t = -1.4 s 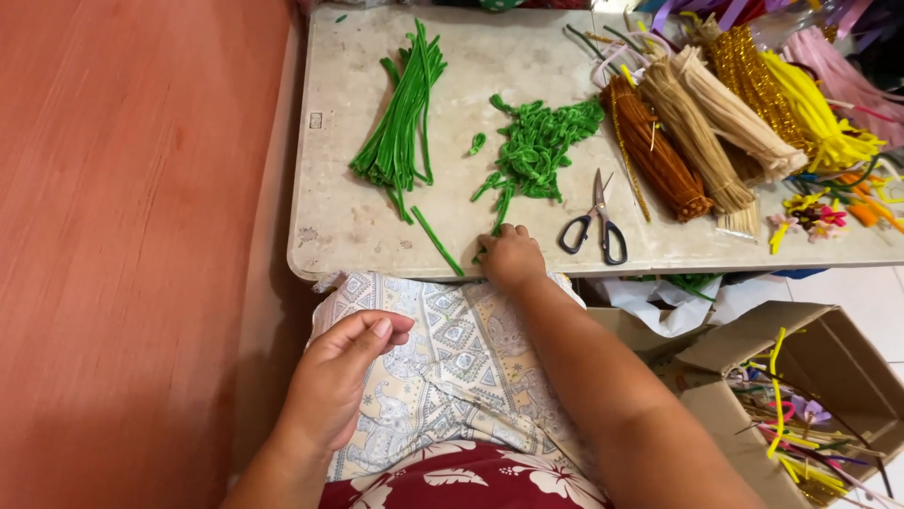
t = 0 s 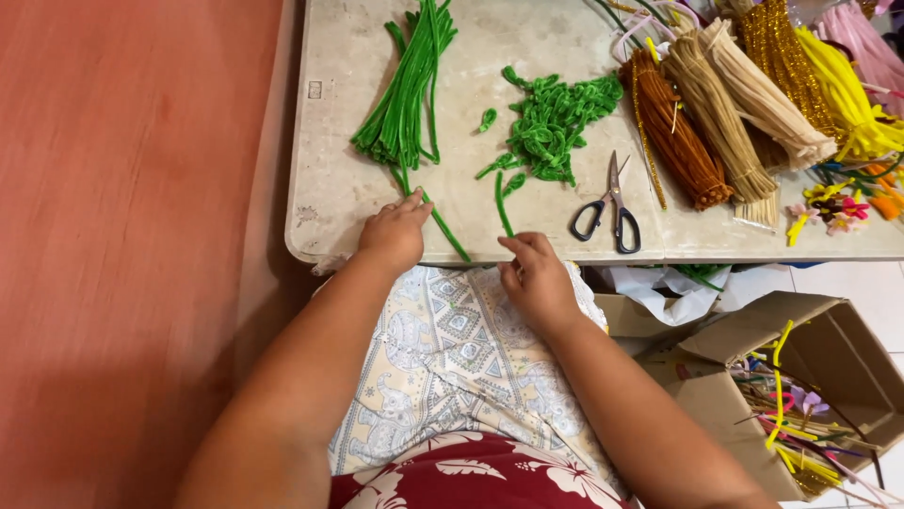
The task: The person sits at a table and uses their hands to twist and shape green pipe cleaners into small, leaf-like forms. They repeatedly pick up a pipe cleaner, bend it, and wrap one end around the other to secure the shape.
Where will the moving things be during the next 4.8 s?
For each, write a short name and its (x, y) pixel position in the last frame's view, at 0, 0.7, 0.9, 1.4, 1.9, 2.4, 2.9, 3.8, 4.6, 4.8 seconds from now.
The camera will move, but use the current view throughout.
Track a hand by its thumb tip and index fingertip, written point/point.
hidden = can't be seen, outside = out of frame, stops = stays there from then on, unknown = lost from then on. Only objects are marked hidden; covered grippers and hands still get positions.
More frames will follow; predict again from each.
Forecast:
long green pipe cleaner piece: (503, 215) (513, 221) (498, 214) (513, 262) (499, 306) (473, 336) (482, 340) (481, 326) (494, 340) (497, 344)
short green pipe cleaner piece: (405, 182) (404, 194) (419, 211) (493, 276) (525, 303) (496, 333) (497, 333) (490, 313) (506, 341) (505, 344)
left hand: (409, 228)/(431, 209) (390, 210)/(379, 204) (407, 231)/(390, 224) (464, 287)/(452, 274) (498, 319)/(494, 286) (487, 321)/(488, 303) (495, 331)/(496, 306) (483, 309)/(480, 297) (496, 326)/(498, 314) (490, 326)/(496, 319)
right hand: (503, 268)/(501, 241) (523, 256)/(509, 245) (523, 254)/(516, 242) (542, 291)/(546, 273) (535, 314)/(532, 292) (509, 338)/(507, 317) (516, 333)/(508, 317) (513, 332)/(515, 310) (519, 335)/(515, 319) (519, 337)/(518, 322)

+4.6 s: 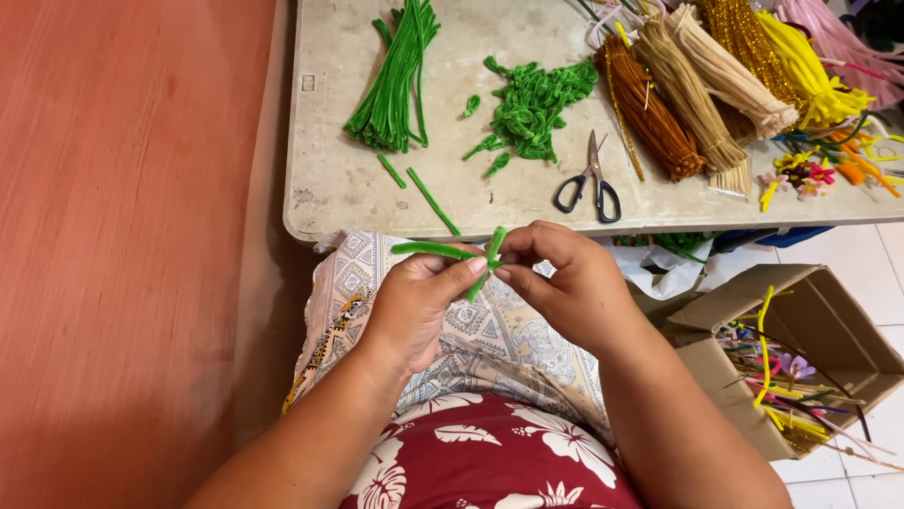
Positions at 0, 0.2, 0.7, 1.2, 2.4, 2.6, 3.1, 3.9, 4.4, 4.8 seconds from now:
long green pipe cleaner piece: (477, 257) (480, 260) (477, 266) (480, 271) (477, 271) (474, 273) (490, 282) (482, 268) (493, 281) (493, 276)
short green pipe cleaner piece: (489, 263) (488, 265) (477, 266) (487, 273) (494, 274) (496, 274) (513, 260) (510, 255) (517, 264) (519, 266)
left hand: (482, 263)/(484, 254) (477, 263)/(483, 259) (476, 270)/(474, 258) (486, 277)/(482, 263) (489, 273)/(487, 263) (492, 277)/(486, 270) (502, 292)/(498, 274) (493, 279)/(495, 268) (498, 287)/(491, 279) (496, 279)/(491, 275)
right hand: (503, 268)/(499, 252) (503, 268)/(501, 254) (524, 254)/(506, 242) (489, 291)/(488, 265) (484, 281)/(491, 265) (484, 283)/(492, 272) (503, 267)/(510, 274) (501, 270)/(505, 270) (499, 275)/(504, 286) (505, 274)/(505, 256)

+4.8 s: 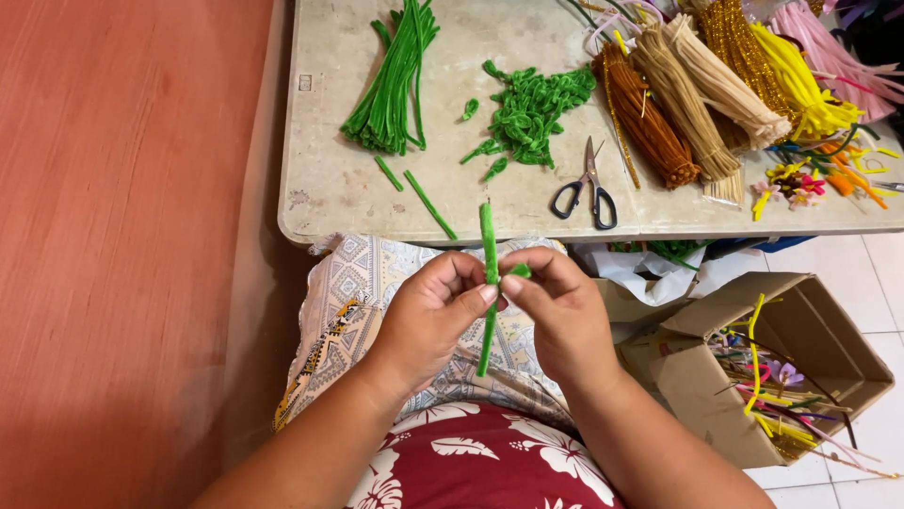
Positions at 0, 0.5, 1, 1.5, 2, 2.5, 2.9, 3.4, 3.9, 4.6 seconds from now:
long green pipe cleaner piece: (492, 283) (492, 286) (490, 288) (494, 297) (487, 289) (505, 281) (490, 309) (489, 299) (503, 292) (489, 284)
short green pipe cleaner piece: (518, 273) (514, 283) (511, 287) (515, 293) (519, 294) (532, 279) (522, 292) (526, 301) (531, 285) (526, 291)
left hand: (495, 286)/(489, 282) (488, 294)/(485, 285) (489, 294)/(488, 290) (491, 302)/(492, 290) (487, 290)/(487, 290) (465, 289)/(474, 256) (483, 307)/(490, 293) (486, 296)/(484, 325) (500, 293)/(510, 282) (501, 295)/(486, 292)
right hand: (504, 281)/(504, 263) (501, 287)/(506, 267) (507, 286)/(508, 267) (504, 307)/(503, 299) (494, 300)/(499, 295) (515, 288)/(516, 291) (503, 307)/(505, 302) (502, 304)/(504, 301) (511, 296)/(511, 290) (500, 296)/(505, 292)

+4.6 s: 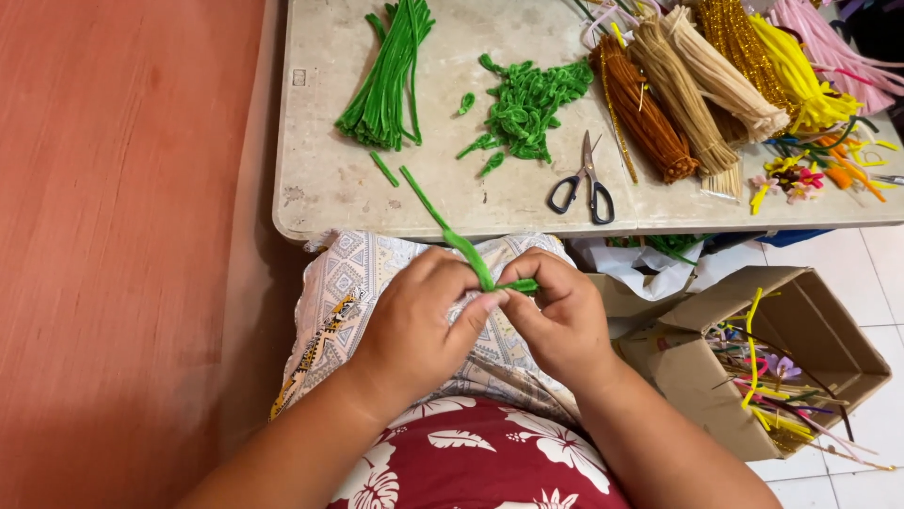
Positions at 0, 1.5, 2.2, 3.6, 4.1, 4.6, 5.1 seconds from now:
long green pipe cleaner piece: (484, 279) (490, 280) (474, 285) (505, 281) (493, 296) (499, 319) (493, 301)
short green pipe cleaner piece: (521, 286) (523, 280) (504, 291) (509, 301) (484, 308) (486, 302) (488, 297)
left hand: (496, 290)/(482, 287) (470, 279)/(480, 279) (468, 289)/(468, 292) (481, 298)/(482, 303) (464, 298)/(470, 299) (476, 301)/(478, 306) (469, 289)/(473, 295)
right hand: (496, 291)/(501, 287) (498, 286)/(500, 281) (488, 310)/(500, 264) (520, 268)/(520, 254) (508, 287)/(516, 235) (489, 313)/(488, 309) (491, 311)/(488, 298)

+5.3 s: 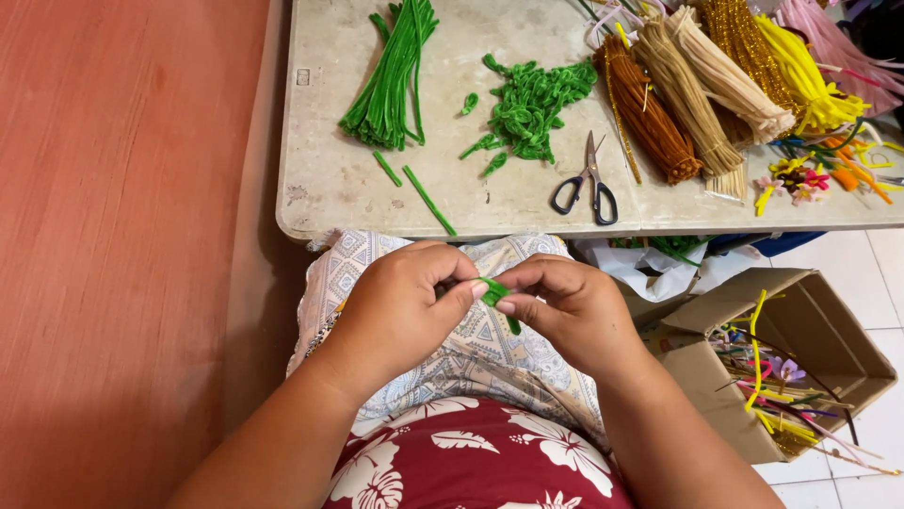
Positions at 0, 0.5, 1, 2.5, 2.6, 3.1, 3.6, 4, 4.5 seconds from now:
long green pipe cleaner piece: (497, 296) (494, 294) (513, 264) (515, 275) (511, 273) (507, 286) (492, 338) (510, 274) (517, 276)
short green pipe cleaner piece: (492, 293) (500, 277) (510, 261) (501, 271) (501, 270) (499, 286) (500, 287) (500, 288) hidden
left hand: (470, 283)/(474, 289) (483, 295)/(479, 297) (483, 260)/(492, 257) (488, 258)/(484, 245) (486, 254)/(486, 243) (492, 288)/(495, 289) (489, 331)/(491, 327) (495, 305)/(497, 302) (497, 304)/(497, 302)
right hand: (496, 305)/(497, 288) (489, 303)/(491, 291) (508, 273)/(510, 273) (510, 282)/(515, 263) (516, 274)/(517, 265) (512, 284)/(513, 280) (500, 315)/(509, 312) (523, 305)/(516, 226) (502, 290)/(505, 282)

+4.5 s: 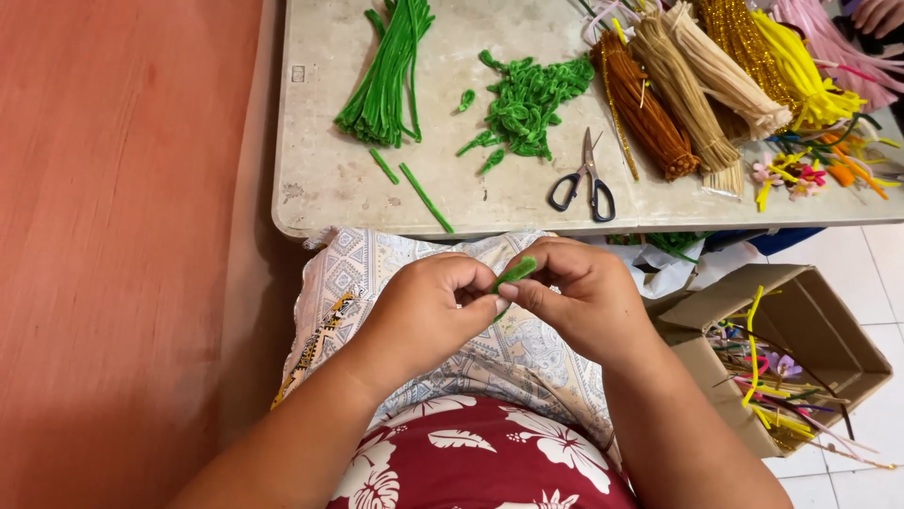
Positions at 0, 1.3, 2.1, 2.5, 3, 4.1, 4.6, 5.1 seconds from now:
long green pipe cleaner piece: (514, 274) (507, 268) (527, 284) (530, 315) (531, 321) (529, 332) (532, 313) (510, 356)
left hand: (495, 302)/(494, 300) (484, 286)/(492, 292) (503, 295)/(498, 303) (507, 325)/(509, 333) (513, 322)/(500, 330) (492, 332)/(484, 333) (522, 325)/(507, 330) (498, 357)/(480, 370)
right hand: (499, 288)/(503, 280) (521, 276)/(524, 274) (521, 296)/(527, 296) (530, 317)/(525, 321) (570, 269)/(523, 300) (549, 359)/(512, 308) (520, 328)/(519, 327) (519, 365)/(518, 348)

